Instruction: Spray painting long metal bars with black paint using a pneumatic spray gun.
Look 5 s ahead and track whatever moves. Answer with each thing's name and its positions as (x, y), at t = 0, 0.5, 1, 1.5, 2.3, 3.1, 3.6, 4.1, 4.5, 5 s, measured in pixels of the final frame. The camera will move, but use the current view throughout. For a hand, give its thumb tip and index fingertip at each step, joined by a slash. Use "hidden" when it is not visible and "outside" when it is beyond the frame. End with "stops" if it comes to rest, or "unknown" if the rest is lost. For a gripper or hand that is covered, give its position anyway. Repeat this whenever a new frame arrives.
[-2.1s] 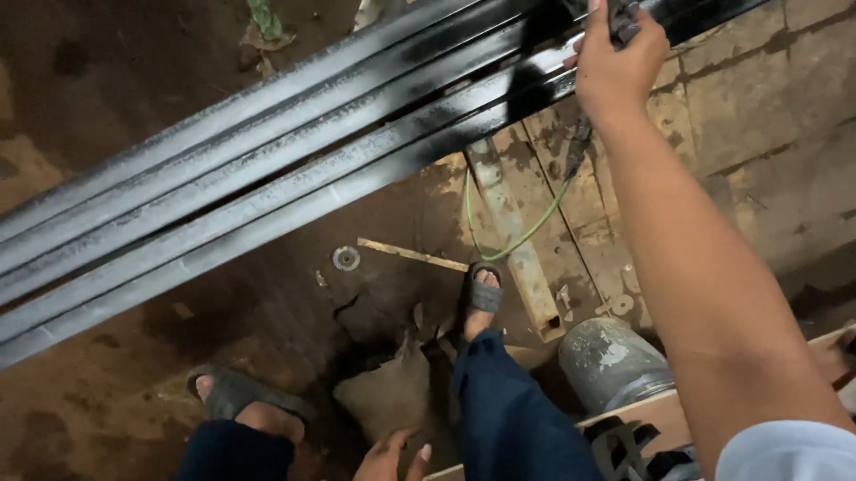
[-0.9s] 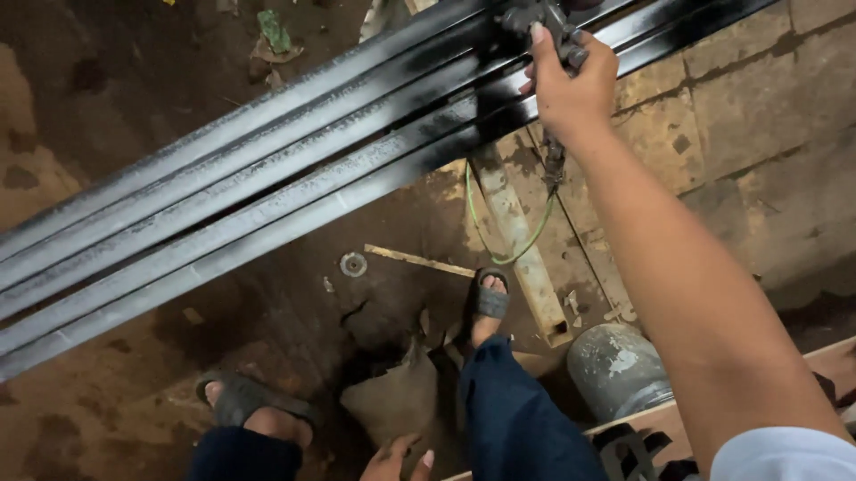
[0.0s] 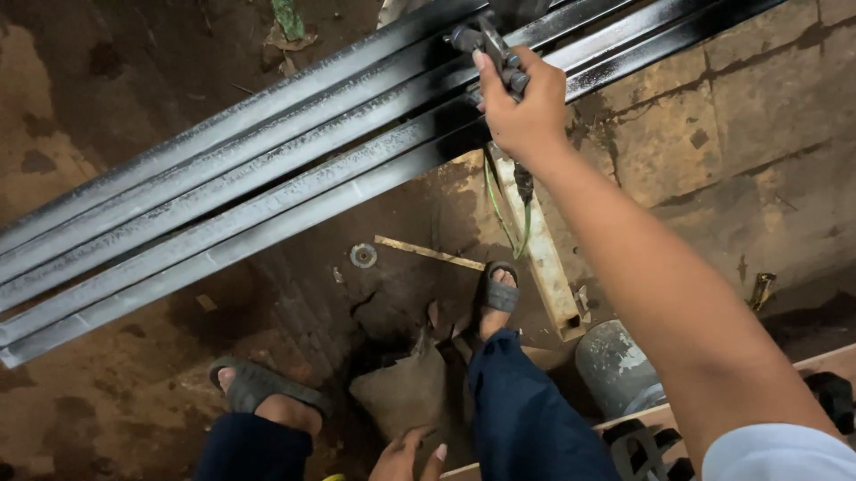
pneumatic spray gun with black paint cup: (492, 43) (560, 21) (641, 5) outside (570, 1) (494, 22) (574, 3) (645, 1) (644, 58) (567, 23)
right hand: (478, 56)/(488, 86) (547, 20)/(549, 55) outside/(630, 3) outside outside/(553, 13) (474, 31)/(483, 58) outside/(553, 25) outside outside (544, 10)/(547, 29)

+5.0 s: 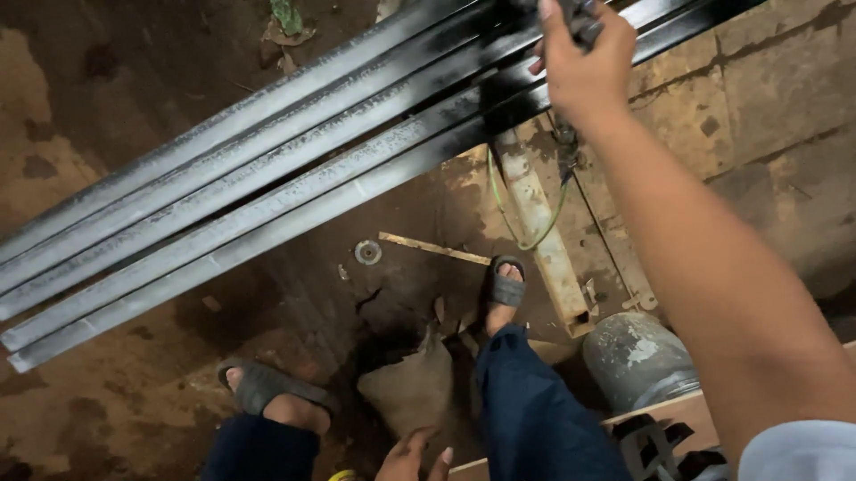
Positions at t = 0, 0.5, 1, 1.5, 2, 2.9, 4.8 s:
pneumatic spray gun with black paint cup: (572, 13) (495, 38) (514, 33) (590, 15) outside (615, 9) hidden
right hand: outside/(551, 20) (475, 45)/(481, 66) (493, 39)/(495, 59) outside/(560, 35) outside outside/(585, 12) unknown

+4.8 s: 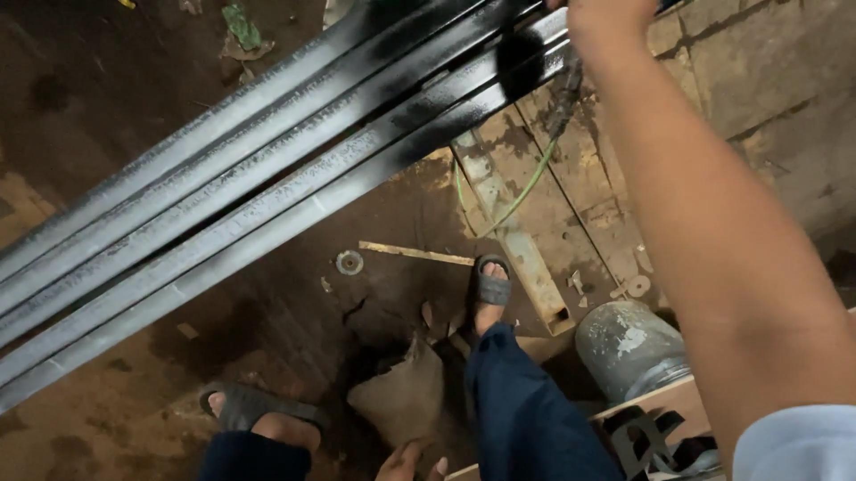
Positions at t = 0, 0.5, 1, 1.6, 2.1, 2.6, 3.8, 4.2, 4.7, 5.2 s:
pneumatic spray gun with black paint cup: hidden hidden (674, 32) (448, 9) (423, 129) (528, 172) (373, 266) (436, 216) (501, 180) (414, 231)
left hand: (445, 458)/(432, 438) (443, 449)/(432, 431) (442, 447)/(427, 431) (454, 447)/(440, 426) (452, 450)/(447, 423) (448, 474)/(443, 439) outside/(432, 456) outside/(436, 462) outside/(440, 463) outside/(450, 464)

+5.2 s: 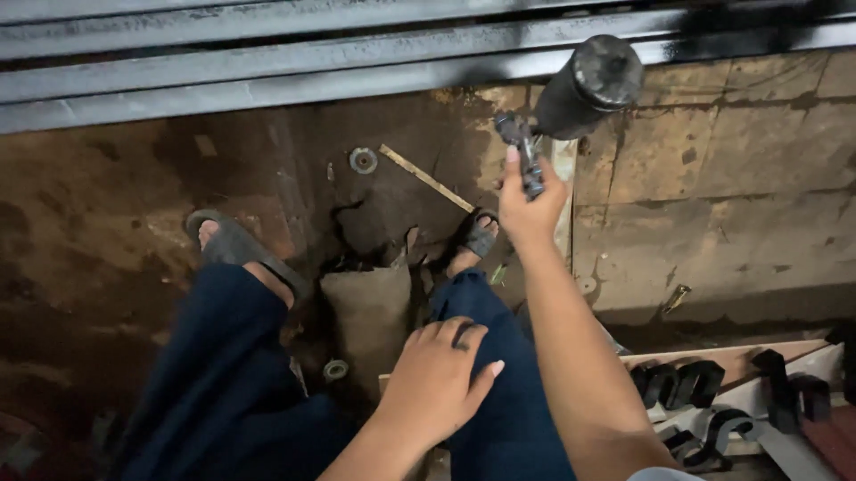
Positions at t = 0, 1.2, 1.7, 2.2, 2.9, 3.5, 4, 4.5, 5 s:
pneumatic spray gun with black paint cup: (535, 131) (349, 151) (408, 142) (496, 131) (574, 120) (458, 124) (394, 128) (374, 138) (468, 124)
left hand: (498, 364)/(484, 329) (518, 336)/(499, 307) (528, 357)/(506, 325) (531, 360)/(517, 328) (531, 360)/(517, 324) (527, 356)/(513, 325) (510, 332)/(490, 298) (502, 322)/(477, 286) (517, 335)/(496, 306)
right hand: (513, 152)/(509, 175) (338, 183)/(349, 200) (395, 167)/(400, 192) (475, 151)/(469, 176) (544, 139)/(535, 161) (440, 147)/(441, 172) (381, 155)/(389, 181) (361, 162)/(372, 188) (449, 148)/(447, 174)

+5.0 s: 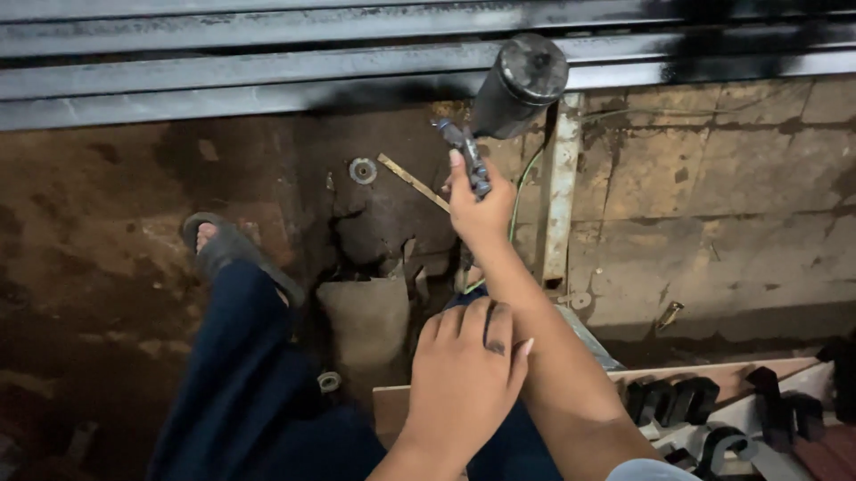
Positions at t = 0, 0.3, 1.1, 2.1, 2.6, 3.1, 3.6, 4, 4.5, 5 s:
pneumatic spray gun with black paint cup: (475, 134) (528, 130) (570, 129) (414, 133) (362, 137) (375, 137) (480, 125) (546, 127) (615, 112) (547, 111)
left hand: (523, 344)/(502, 314) (529, 349)/(510, 314) (535, 355)/(515, 320) (528, 365)/(505, 331) (527, 369)/(507, 333) (535, 373)/(515, 339) (533, 373)/(516, 336) (517, 361)/(503, 327) stops
right hand: (456, 156)/(452, 183) (508, 150)/(499, 170) (543, 147)/(538, 168) (398, 157)/(403, 184) (350, 160)/(360, 187) (361, 160)/(369, 186) (461, 144)/(457, 168) (526, 140)/(518, 163) (589, 127)/(575, 154) (528, 127)/(522, 152)

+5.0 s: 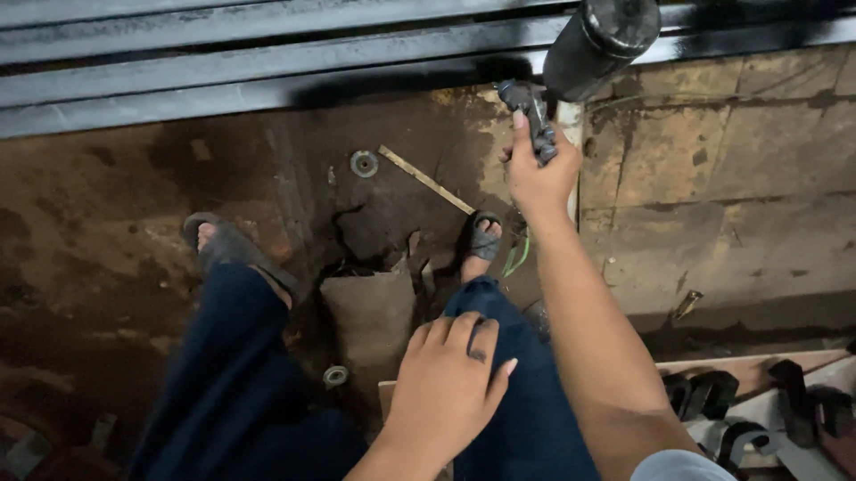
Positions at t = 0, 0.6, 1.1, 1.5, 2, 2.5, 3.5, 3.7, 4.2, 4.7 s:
pneumatic spray gun with black paint cup: (540, 98) (467, 98) (414, 101) (375, 106) (334, 112) (356, 114) (482, 99) (504, 98) (579, 93) (638, 92)
left hand: (509, 362)/(493, 325) (505, 372)/(482, 326) (498, 369)/(475, 322) (476, 357)/(463, 293) (483, 371)/(467, 299) (492, 377)/(479, 312) (511, 373)/(501, 311) (512, 372)/(503, 311) (503, 369)/(491, 314) (502, 371)/(488, 316)
right hand: (519, 116)/(515, 143) (451, 120)/(453, 147) (403, 124)/(412, 152) (366, 129)/(379, 156) (325, 137)/(338, 156) (349, 135)/(362, 163) (468, 114)/(464, 142) (489, 113)/(485, 138) (556, 107)/(548, 131) (613, 102)/(604, 124)

